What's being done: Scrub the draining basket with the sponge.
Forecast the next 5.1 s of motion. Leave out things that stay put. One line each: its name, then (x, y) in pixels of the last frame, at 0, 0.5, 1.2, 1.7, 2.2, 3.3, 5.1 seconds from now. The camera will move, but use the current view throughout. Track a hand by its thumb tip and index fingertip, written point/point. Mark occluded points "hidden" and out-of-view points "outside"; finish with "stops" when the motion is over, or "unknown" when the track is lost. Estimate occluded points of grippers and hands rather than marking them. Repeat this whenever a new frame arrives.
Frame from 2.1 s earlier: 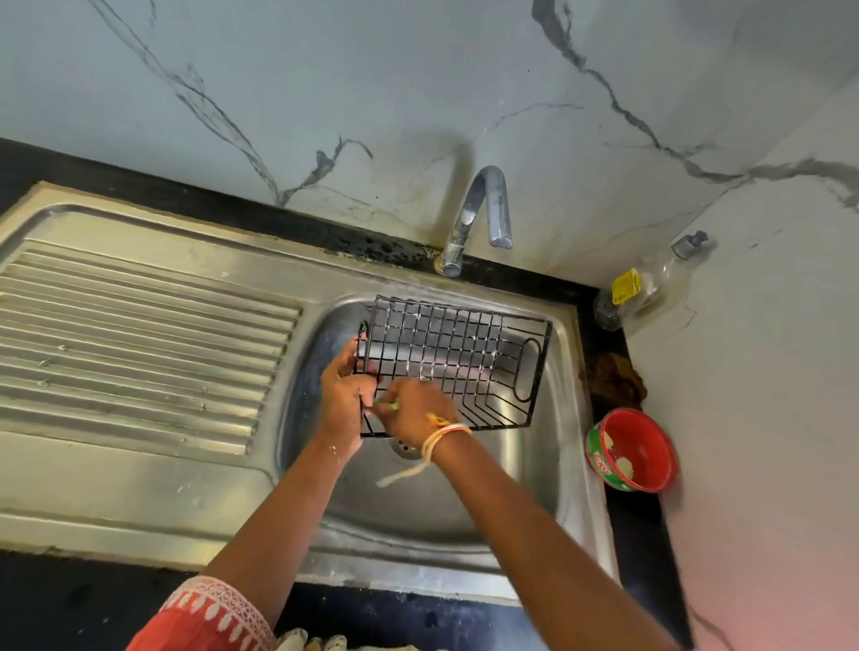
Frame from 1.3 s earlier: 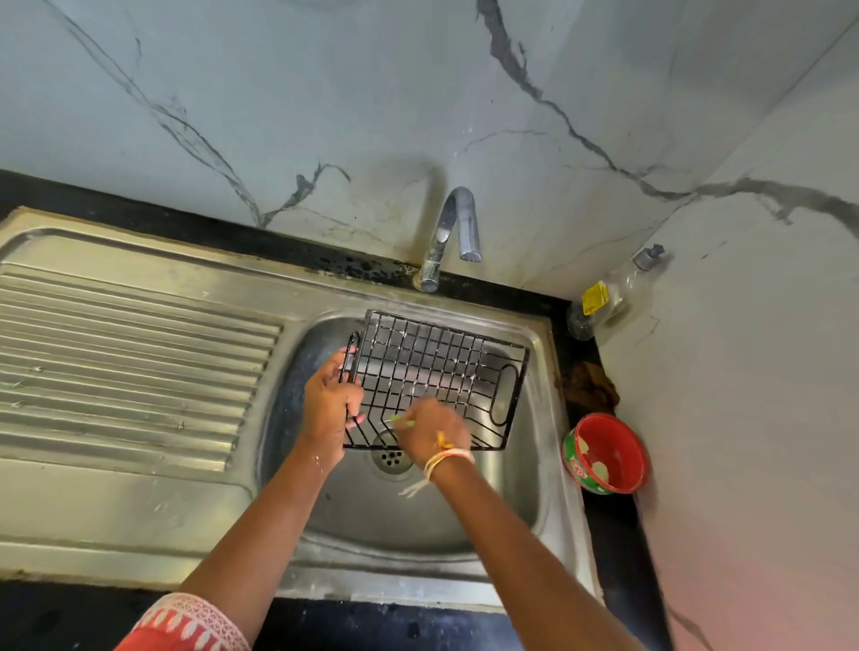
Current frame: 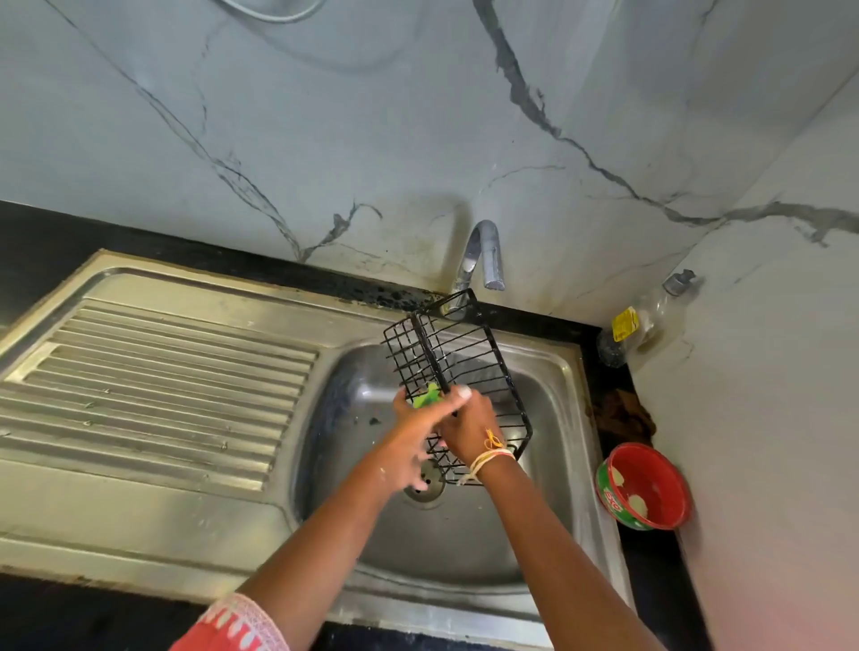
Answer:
black wire draining basket: (456, 383) (444, 390) (430, 378) (441, 398) (424, 385) (392, 385) hidden
green sponge: (428, 396) (433, 435) (414, 466) (425, 474) (447, 449) (482, 382) (479, 388)
left hand: (472, 385)/(417, 387) (420, 366)/(407, 385) (387, 360)/(386, 363) (403, 385)/(398, 383) (389, 386)/(384, 378) (343, 383)/(383, 399) unknown
right hand: (434, 414)/(433, 414) (444, 453)/(428, 429) (412, 463)/(439, 472) (437, 473)/(444, 451) (456, 446)/(461, 435) (492, 382)/(496, 377) (485, 378)/(479, 375)

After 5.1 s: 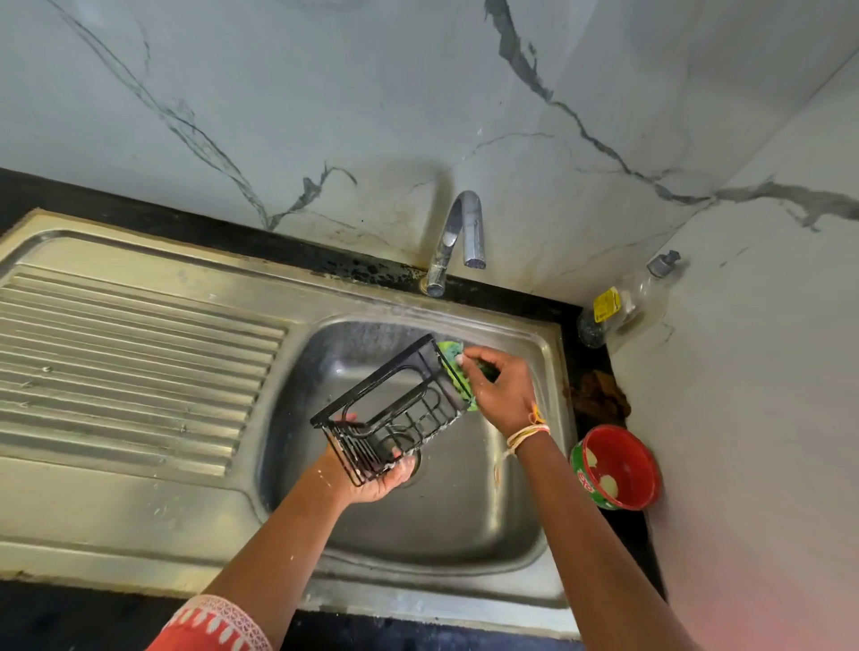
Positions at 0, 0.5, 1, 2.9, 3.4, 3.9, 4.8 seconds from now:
black wire draining basket: hidden hidden (411, 427) hidden hidden (432, 397) (421, 417)
green sponge: (456, 370) (483, 355) (507, 360) (461, 352) (440, 352) (411, 352) (386, 372)
right hand: (462, 361)/(457, 357) (481, 339)/(477, 340) (491, 331)/(487, 335) (464, 349)/(453, 332) unknown

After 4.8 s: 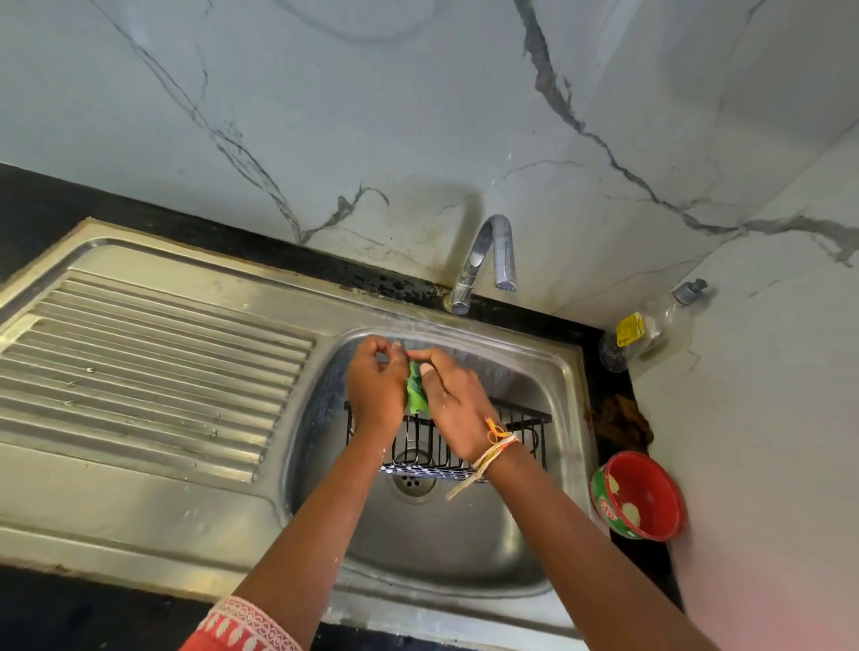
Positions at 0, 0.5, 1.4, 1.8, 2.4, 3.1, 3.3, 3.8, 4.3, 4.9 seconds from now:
black wire draining basket: (447, 434) (446, 437) (467, 426) (468, 422) (459, 422) (439, 420) (439, 419) (457, 427) (446, 423) (441, 423)
green sponge: (416, 388) (446, 391) (416, 383) (421, 380) (510, 375) (499, 348) (484, 353) (450, 363) (472, 347) (423, 368)
left hand: (395, 343)/(398, 357) (388, 338)/(390, 357) (394, 338)/(399, 362) (393, 342)/(399, 370) (381, 352)/(386, 392) (429, 349)/(428, 398) (465, 329)/(466, 379) (426, 344)/(421, 382) (397, 337)/(400, 364) (406, 331)/(403, 367)
right hand: (419, 364)/(409, 369) (452, 376)/(448, 384) (437, 373)/(431, 377) (437, 378)/(426, 376) (511, 342)/(518, 368) (508, 326)/(507, 359) (482, 320)/(480, 347) (452, 353)/(460, 367) (472, 349)/(471, 352) (420, 371)/(412, 352)

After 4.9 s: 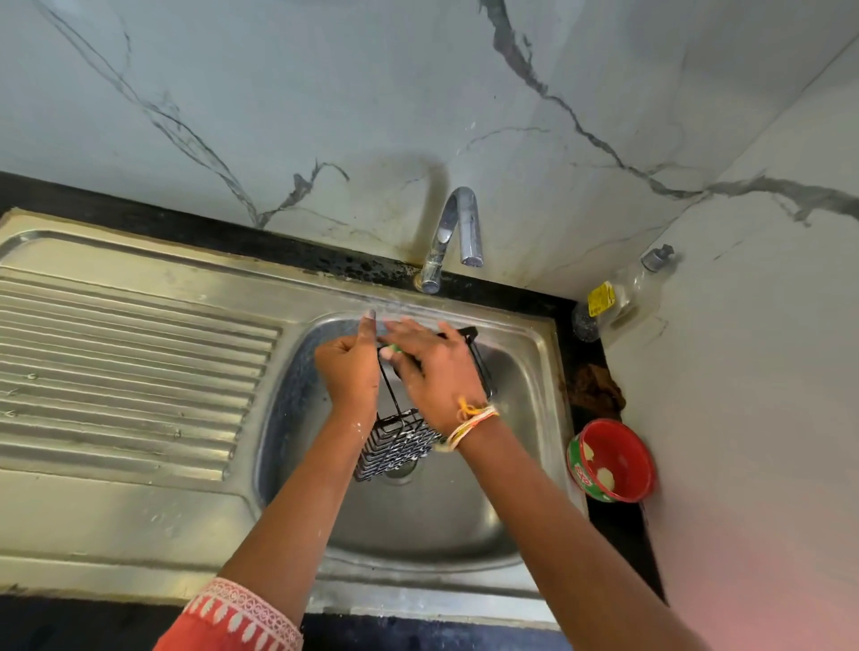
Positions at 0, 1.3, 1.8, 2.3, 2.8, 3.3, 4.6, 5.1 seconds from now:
black wire draining basket: (413, 407) (400, 395) (421, 416) (446, 404) (442, 395) (414, 395) (391, 400) (427, 397)
green sponge: (392, 352) (429, 347) (456, 333) (460, 347) (473, 334) (486, 321) (451, 338) (462, 328)
left hand: (372, 314)/(370, 352) (343, 347)/(342, 356) (354, 334)/(354, 367) (375, 318)/(379, 357) (406, 321)/(387, 369) (408, 328)/(403, 379) (348, 336)/(357, 370) (367, 334)/(383, 358)
right hand: (389, 356)/(380, 336) (449, 336)/(441, 320) (455, 307)/(461, 335) (468, 321)/(472, 355) (479, 318)/(484, 344) (457, 301)/(467, 337) (446, 319)/(438, 304) (461, 303)/(447, 312)

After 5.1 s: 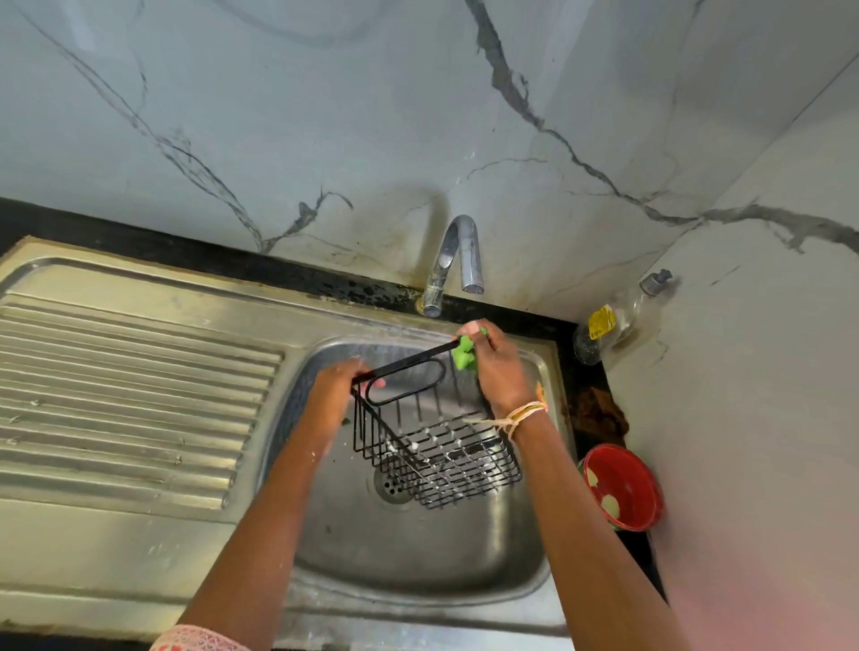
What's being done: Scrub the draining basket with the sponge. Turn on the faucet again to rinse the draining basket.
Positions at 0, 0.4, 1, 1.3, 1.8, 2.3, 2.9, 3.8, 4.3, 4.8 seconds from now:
black wire draining basket: (429, 423) (426, 410) (419, 412) (425, 410) (432, 410) (429, 421) (447, 409) (475, 469) (442, 438) (403, 417)
green sponge: (464, 353) (468, 375) (505, 365) (441, 377) (507, 337) (482, 357) (523, 412) (612, 492) stops
left hand: (369, 359)/(385, 383) (372, 337)/(374, 382) (355, 357)/(351, 387) (357, 358)/(349, 386) (352, 378)/(359, 402) (389, 337)/(384, 362) (380, 347)/(374, 364) (431, 387)/(423, 415) (412, 364)/(404, 387) (363, 348)/(368, 361)
right hand: (462, 328)/(449, 337) (479, 362)/(471, 355) (502, 358)/(492, 338) (449, 365)/(432, 347) (516, 325)/(498, 330) (493, 338)/(476, 328) (540, 396)/(528, 389) (636, 470)/(631, 451) (503, 402)/(486, 393) (451, 321)/(450, 313)

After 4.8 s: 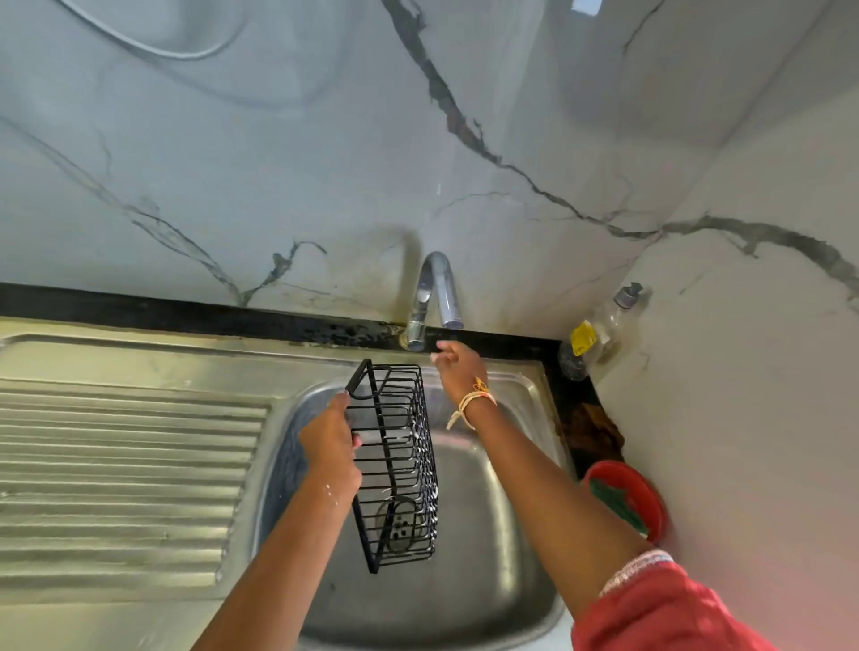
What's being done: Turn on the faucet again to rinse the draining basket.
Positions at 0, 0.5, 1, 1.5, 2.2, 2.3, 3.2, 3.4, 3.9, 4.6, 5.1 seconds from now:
black wire draining basket: (396, 460) (389, 455) (417, 462) (422, 440) (430, 412) (426, 411) (419, 398) (442, 393) (431, 405) stops
left hand: (349, 395)/(355, 407) (347, 392)/(352, 400) (403, 379)/(402, 389) (426, 365)/(430, 373) (410, 353)/(408, 364) (412, 348)/(408, 363) (387, 327)/(380, 336) (401, 333)/(397, 339) (381, 345)/(385, 350) (417, 325)/(405, 347) (378, 337)/(372, 345)
right hand: (435, 354)/(433, 347) (400, 343)/(391, 341) (423, 369)/(428, 366) (450, 382)/(463, 354) (425, 375)/(475, 341) (421, 373)/(477, 346) (428, 376)/(451, 342) (397, 399)/(403, 361) (474, 351)/(456, 368) (430, 359)/(438, 361) (402, 382)/(431, 352)

